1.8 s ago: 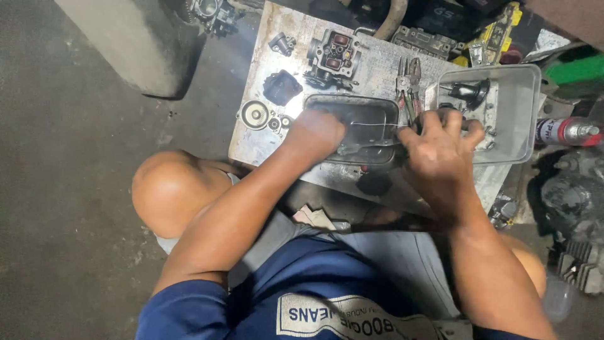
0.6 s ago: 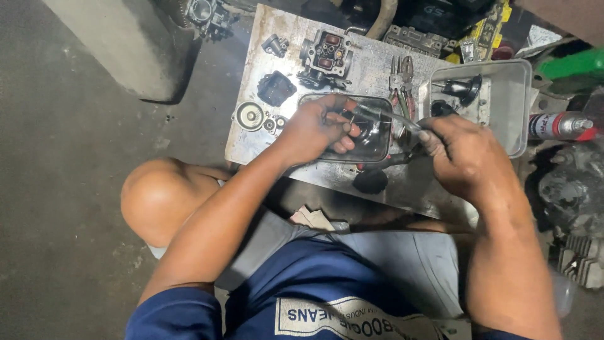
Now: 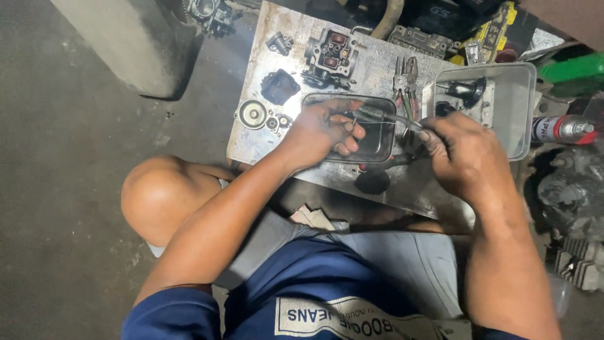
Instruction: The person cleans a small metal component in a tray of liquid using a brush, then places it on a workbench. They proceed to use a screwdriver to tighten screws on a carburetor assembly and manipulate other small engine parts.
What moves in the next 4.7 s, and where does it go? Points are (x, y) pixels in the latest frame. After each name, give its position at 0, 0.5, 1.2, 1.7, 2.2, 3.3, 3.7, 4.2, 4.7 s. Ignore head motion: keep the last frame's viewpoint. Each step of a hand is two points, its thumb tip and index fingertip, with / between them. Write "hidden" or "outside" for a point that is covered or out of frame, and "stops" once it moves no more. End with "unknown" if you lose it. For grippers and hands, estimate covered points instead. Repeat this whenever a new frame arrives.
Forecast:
toothbrush with clear green handle: (404, 121) (408, 122) (401, 129) (407, 127) (412, 123) (431, 116) (428, 116) (423, 118) (422, 120)
left hand: (347, 128)/(360, 106) (343, 137)/(353, 118) (330, 117)/(328, 107) (355, 140)/(349, 136) (361, 141)/(352, 144) (358, 154)/(343, 155) (332, 151)/(305, 151) (331, 163)/(313, 156) (363, 165)/(343, 120)
right hand: (428, 139)/(426, 124) (439, 141)/(437, 123) (431, 146)/(429, 130) (437, 142)/(439, 126) (439, 140)/(442, 125) (465, 138)/(470, 117) (463, 139)/(466, 116) (458, 141)/(459, 118) (456, 140)/(458, 120)

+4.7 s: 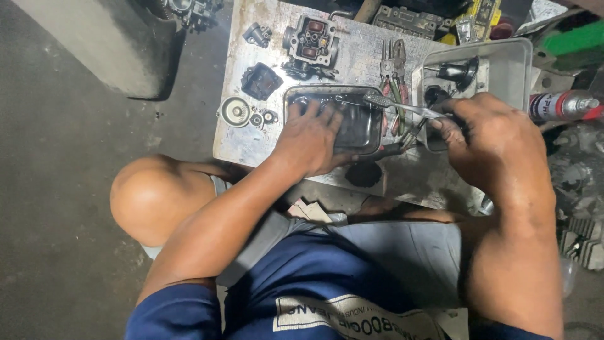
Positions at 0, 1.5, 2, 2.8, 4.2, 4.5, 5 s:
toothbrush with clear green handle: (413, 110) (407, 114) (409, 115) (413, 113) (406, 122) (394, 126) (388, 127)
left hand: (357, 158)/(335, 113) (349, 123)/(343, 124) (342, 113)/(338, 109) (345, 124)/(351, 116) (336, 124)/(337, 113) (349, 136)/(345, 104) (336, 134)/(334, 127)
right hand: (450, 128)/(452, 107) (446, 134)/(442, 111) (444, 134)/(444, 113) (452, 135)/(449, 112) (442, 135)/(442, 118) (433, 139)/(428, 122) (417, 140)/(416, 124)

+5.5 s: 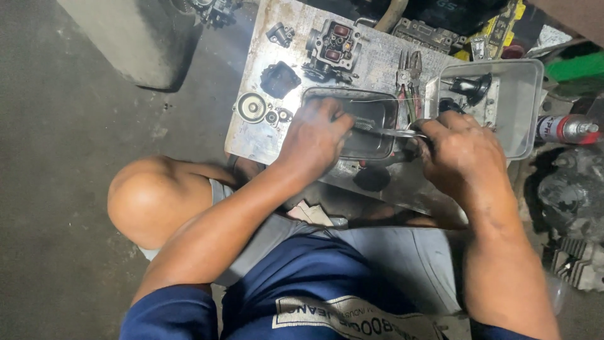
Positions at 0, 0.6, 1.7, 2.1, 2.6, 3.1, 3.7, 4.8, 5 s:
toothbrush with clear green handle: (396, 133) (377, 142) (367, 145) (366, 147) (367, 146) (367, 145) (366, 144) (370, 148) (369, 148)
left hand: (346, 132)/(347, 122) (335, 131)/(346, 113) (334, 43)/(339, 29) (335, 45)/(340, 22) (333, 50)/(341, 23) (331, 49)/(342, 26) (326, 52)/(341, 25) (338, 114)/(342, 111) (340, 110)/(336, 114)
right hand: (424, 146)/(425, 130) (402, 149)/(388, 139) (383, 155)/(385, 138) (381, 157)/(384, 137) (379, 162)/(381, 141) (379, 162)/(381, 139) (379, 161)/(380, 139) (392, 155)/(387, 155) (394, 153)/(389, 159)

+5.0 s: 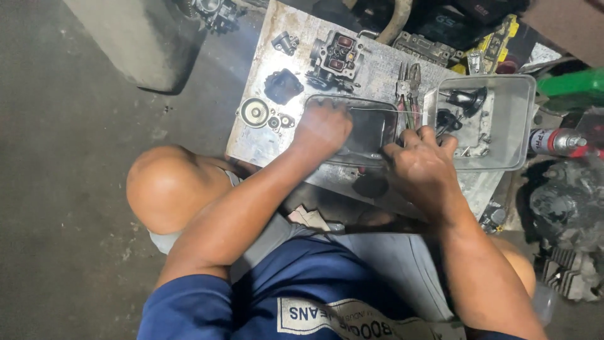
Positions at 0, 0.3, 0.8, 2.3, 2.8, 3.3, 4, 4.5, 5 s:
toothbrush with clear green handle: (372, 157) (372, 157) (386, 159) (388, 147) (383, 141) (378, 136) (373, 134) (380, 135) (384, 137)
left hand: (343, 119)/(339, 123) (347, 122)/(353, 118) (363, 126)/(375, 119) (355, 177)/(353, 157) (317, 153)/(308, 155) (325, 151)/(326, 143) (333, 174)/(333, 124) (323, 126)/(324, 114) (321, 119)/(321, 113)
right hand: (397, 162)/(392, 168) (395, 163)/(389, 165) (400, 160)/(402, 161) (412, 144)/(410, 151) (402, 152)/(396, 156) (390, 155)/(387, 156) (382, 156)/(382, 151) (391, 152)/(387, 151) (396, 151)/(391, 147)

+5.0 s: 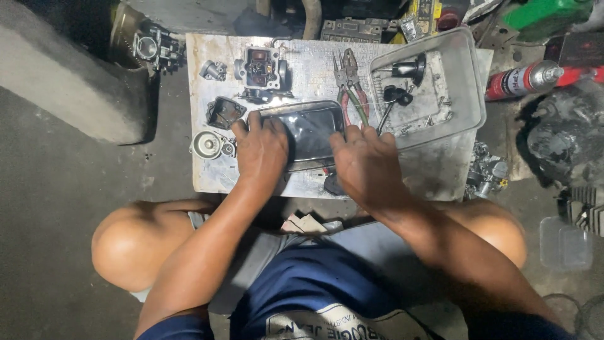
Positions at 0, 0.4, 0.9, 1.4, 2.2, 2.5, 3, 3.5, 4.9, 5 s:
toothbrush with clear green handle: (327, 136) (326, 135) (326, 135) (325, 138) (322, 141) (323, 143) (331, 141) (342, 138) stops
left hand: (275, 132)/(275, 125) (274, 133)/(274, 130) (271, 131)/(269, 131) (269, 131)/(268, 130) (261, 127)/(266, 127) (269, 132)/(270, 125) (291, 140)/(295, 129) (326, 144)/(324, 122) (320, 169)/(318, 160) (319, 171)/(317, 162)
right hand: (343, 147)/(338, 144) (341, 144)/(336, 142) (340, 146)/(336, 145) (337, 142)/(337, 149) (337, 140)/(339, 148) (338, 139)/(340, 149) (345, 136)/(346, 145) (358, 140)/(350, 136) (356, 140)/(354, 143) (359, 138)/(355, 143)

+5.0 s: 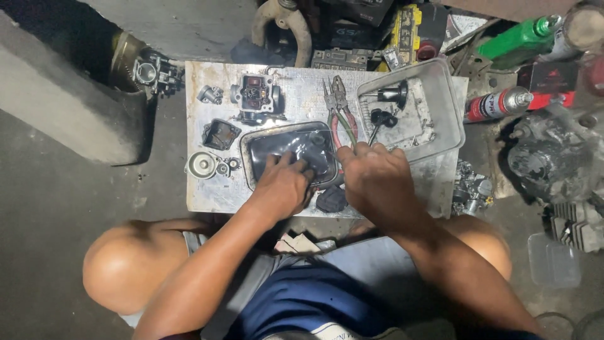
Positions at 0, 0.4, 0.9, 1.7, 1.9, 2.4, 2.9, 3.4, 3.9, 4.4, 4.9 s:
toothbrush with clear green handle: (334, 154) (329, 157) (320, 159) (326, 170) stops
left hand: (310, 188)/(308, 180) (274, 198)/(273, 191) (265, 198)/(264, 191) (283, 205)/(291, 168) (291, 183)/(292, 161) (340, 220)/(342, 208) (339, 221)/(348, 214) (339, 218)/(348, 215) (330, 208)/(338, 195) (253, 115)/(254, 78) (256, 112)/(259, 81)
right hand: (347, 155)/(344, 160) (345, 166)/(342, 171) (330, 170)/(327, 172) (367, 147)/(376, 127) (377, 146)/(384, 126) (437, 148)/(447, 137) (429, 137)/(436, 137) (419, 132)/(436, 119) (409, 107)/(414, 96) (337, 118)/(341, 121) (312, 134)/(315, 139)

